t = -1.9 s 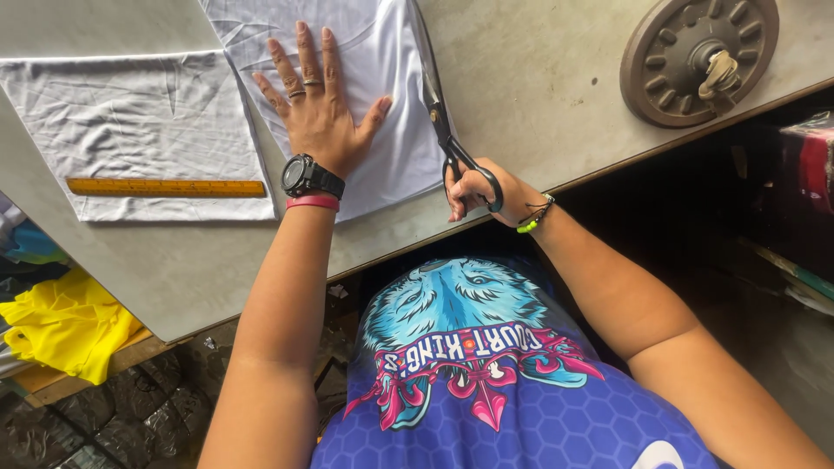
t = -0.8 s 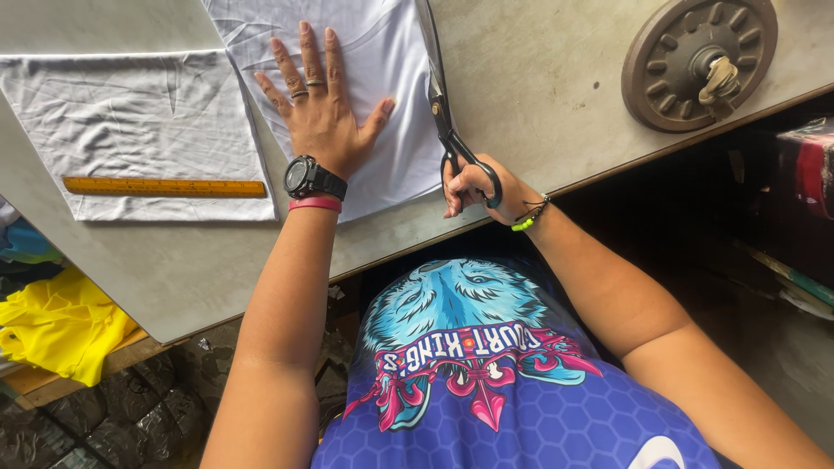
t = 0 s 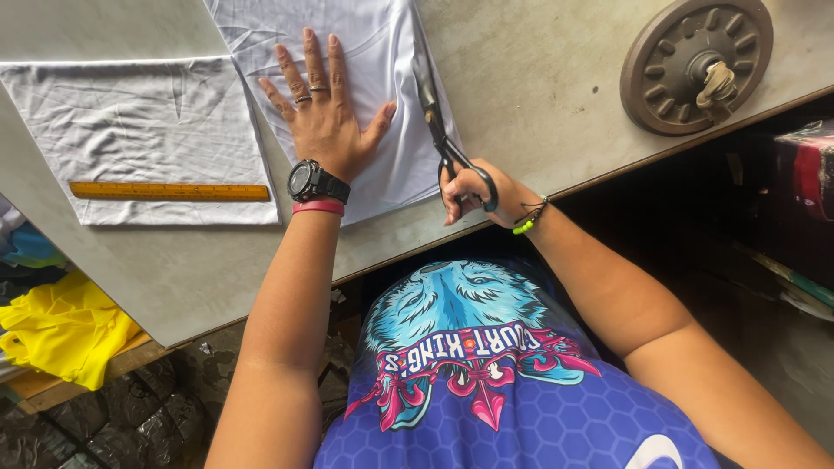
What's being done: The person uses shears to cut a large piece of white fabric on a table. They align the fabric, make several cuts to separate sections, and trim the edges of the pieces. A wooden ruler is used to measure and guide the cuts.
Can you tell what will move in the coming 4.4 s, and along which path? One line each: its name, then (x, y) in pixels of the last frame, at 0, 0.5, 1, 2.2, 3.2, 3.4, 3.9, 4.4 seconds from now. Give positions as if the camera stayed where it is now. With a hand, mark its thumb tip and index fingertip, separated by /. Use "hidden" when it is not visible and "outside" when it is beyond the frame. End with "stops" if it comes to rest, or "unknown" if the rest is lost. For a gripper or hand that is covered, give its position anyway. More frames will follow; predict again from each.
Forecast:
black-handled tailor shears: (433, 119) (451, 141) (458, 144) (436, 119) (446, 130) (441, 125) (471, 152) (482, 134)
large white fabric piece: (345, 94) (337, 86) (343, 88) (345, 84) (347, 83) (347, 83) (348, 89) (345, 73)
left hand: (398, 104)/(333, 39) (398, 90)/(362, 55) (399, 63)/(397, 68) (404, 67)/(404, 71) (405, 65)/(402, 67) (403, 66)/(400, 69) (391, 53)/outside (420, 54)/(406, 47)
right hand: (451, 193)/(453, 201) (468, 209)/(468, 216) (471, 214)/(472, 219) (448, 188)/(451, 198) (455, 198)/(460, 206) (452, 194)/(458, 201) (483, 222)/(485, 225) (494, 213)/(494, 220)

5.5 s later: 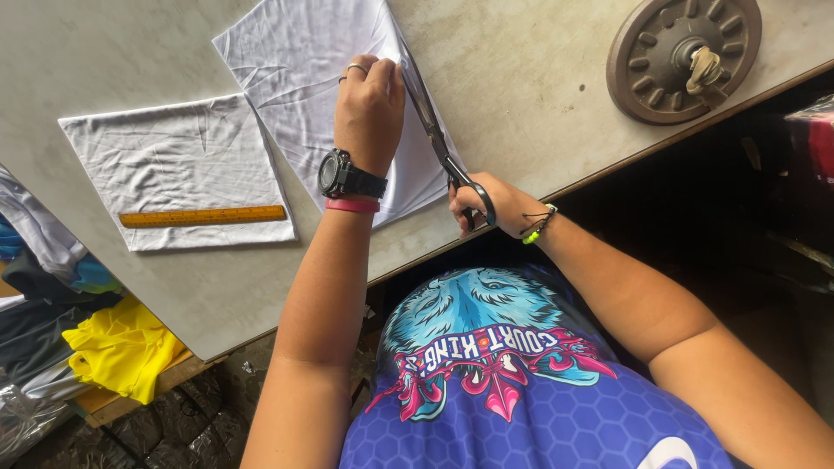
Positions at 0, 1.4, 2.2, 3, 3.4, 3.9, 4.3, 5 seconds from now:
black-handled tailor shears: (437, 141) (409, 98) (416, 107) (410, 81) (406, 66) (389, 32) outside (521, 244)
large white fabric piece: (341, 104) (339, 98) (338, 98) (339, 98) (339, 97) (339, 95) (340, 95) (355, 135)
left hand: (394, 68)/(391, 77) (386, 94)/(340, 40) (389, 90)/(340, 42) (387, 92)/(341, 41) (386, 94)/(339, 41) (385, 96)/(339, 42) (386, 93)/(339, 42) (461, 172)/(447, 173)
right hand: (452, 204)/(457, 209) (433, 167)/(437, 178) (441, 174)/(443, 178) (432, 147)/(441, 159) (423, 130)/(438, 144) (410, 100)/(421, 113) (420, 59)/(436, 81) (541, 302)/(549, 304)

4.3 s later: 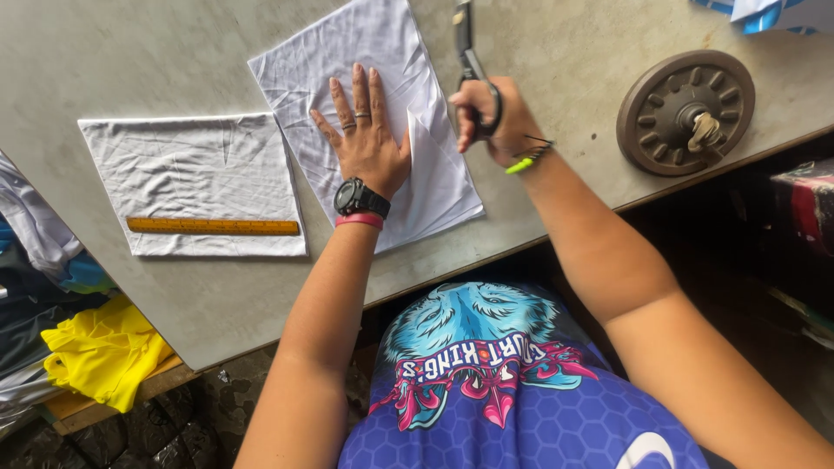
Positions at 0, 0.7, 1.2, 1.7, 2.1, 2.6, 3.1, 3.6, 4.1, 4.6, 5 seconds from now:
black-handled tailor shears: (464, 29) (525, 276) (521, 273) (519, 276) (517, 274) (519, 276) stops
large white fabric piece: (366, 124) (381, 164) (383, 168) (386, 166) (387, 167) (387, 166) (386, 164) (385, 164) (388, 166) stops
left hand: (410, 126)/(372, 76) (478, 206)/(464, 206) (467, 200)/(458, 203) (445, 204)/(457, 195) (455, 207)/(466, 199) (477, 216)/(470, 214) (473, 210)/(467, 212) (472, 211)/(467, 212) (469, 214)/(467, 212) (475, 220)/(472, 219) (474, 225)/(478, 223)
right hand: (454, 102)/(466, 123) (542, 334)/(549, 336) (542, 330)/(544, 331) (542, 332)/(545, 333) (540, 332)/(543, 332) (542, 332)/(543, 332) (541, 333)/(543, 332) (539, 336)/(541, 336) (542, 335)/(543, 338) (544, 344)/(546, 345) (546, 341)/(548, 346)

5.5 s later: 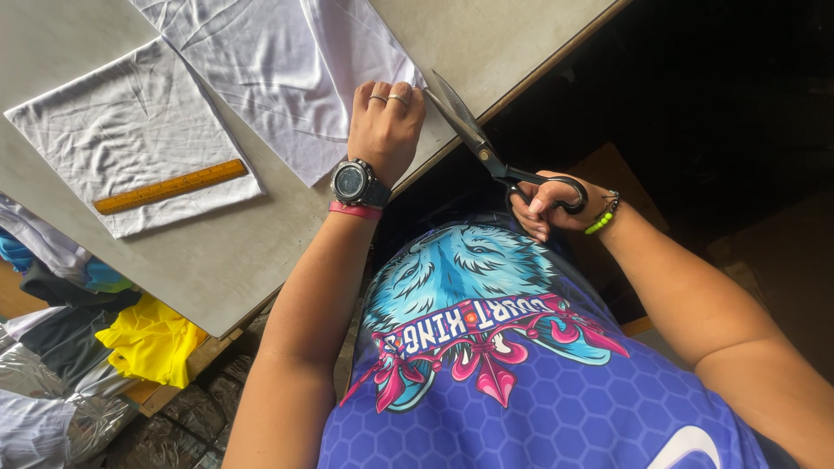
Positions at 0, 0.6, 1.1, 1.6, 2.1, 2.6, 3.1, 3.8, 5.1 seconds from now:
black-handled tailor shears: (485, 154) (477, 144) (468, 141) (453, 127) (424, 98) (429, 97) (434, 106) (424, 89) (381, 1)
large white fabric piece: (281, 50) (282, 49) (282, 50) (280, 49) (271, 45) (269, 40) (269, 38) (268, 40) (279, 13)
left hand: (399, 98)/(412, 95) (403, 99)/(416, 95) (401, 98)/(415, 95) (407, 99)/(418, 98) (406, 96)/(407, 100) (413, 100)/(414, 104) (412, 100)/(413, 105) (412, 101)/(414, 106) (358, 50)/outside
right hand: (532, 211)/(541, 219) (527, 201)/(529, 210) (501, 201)/(521, 216) (482, 187)/(502, 203) (457, 164)/(470, 178) (464, 161)/(476, 176) (463, 172)/(473, 185) (450, 156)/(464, 168) (415, 78)/(424, 93)

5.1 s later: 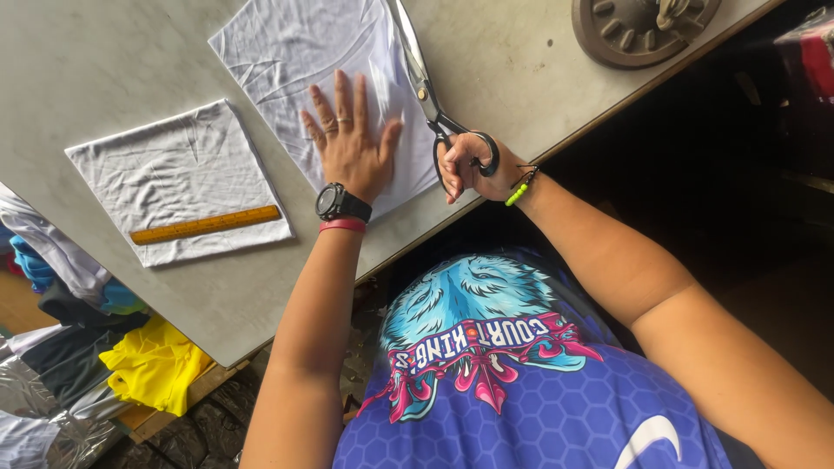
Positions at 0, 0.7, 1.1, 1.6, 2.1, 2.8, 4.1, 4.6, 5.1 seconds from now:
black-handled tailor shears: (426, 96) (407, 72) (396, 62) (401, 73) (408, 67) (403, 51) (406, 63) (407, 58) (390, 43)
large white fabric piece: (334, 94) (329, 85) (327, 79) (328, 77) (331, 79) (332, 73) (330, 86) stops
left hand: (398, 126)/(365, 84) (407, 126)/(365, 77) (405, 127)/(365, 77) (406, 126)/(365, 76) (406, 128)/(366, 78) outside/(335, 9) (362, 27)/outside (369, 30)/outside (369, 29)/outside
right hand: (450, 158)/(456, 170) (431, 134)/(431, 149) (425, 123)/(427, 141) (429, 138)/(433, 154) (434, 126)/(434, 143) (430, 118)/(445, 137) (436, 133)/(443, 143) (436, 125)/(446, 136) (425, 111)/(434, 123)

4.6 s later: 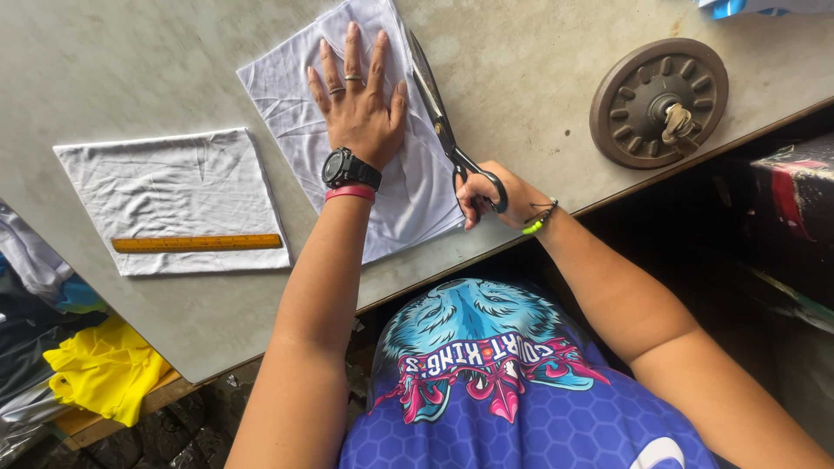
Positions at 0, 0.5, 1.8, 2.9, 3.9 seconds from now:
black-handled tailor shears: (443, 130) (429, 114) (427, 102) (442, 35) (404, 157)
large white fabric piece: (354, 128) (355, 130) (356, 127) (362, 129) (274, 257)
left hand: (403, 87)/(381, 36) (404, 87)/(380, 35) (405, 87)/(382, 37) (406, 84)/(380, 35) (340, 260)/(355, 276)
right hand: (459, 192)/(466, 203) (450, 178)/(456, 188) (450, 165)/(459, 175) (444, 100)/(459, 116) (390, 220)/(382, 207)

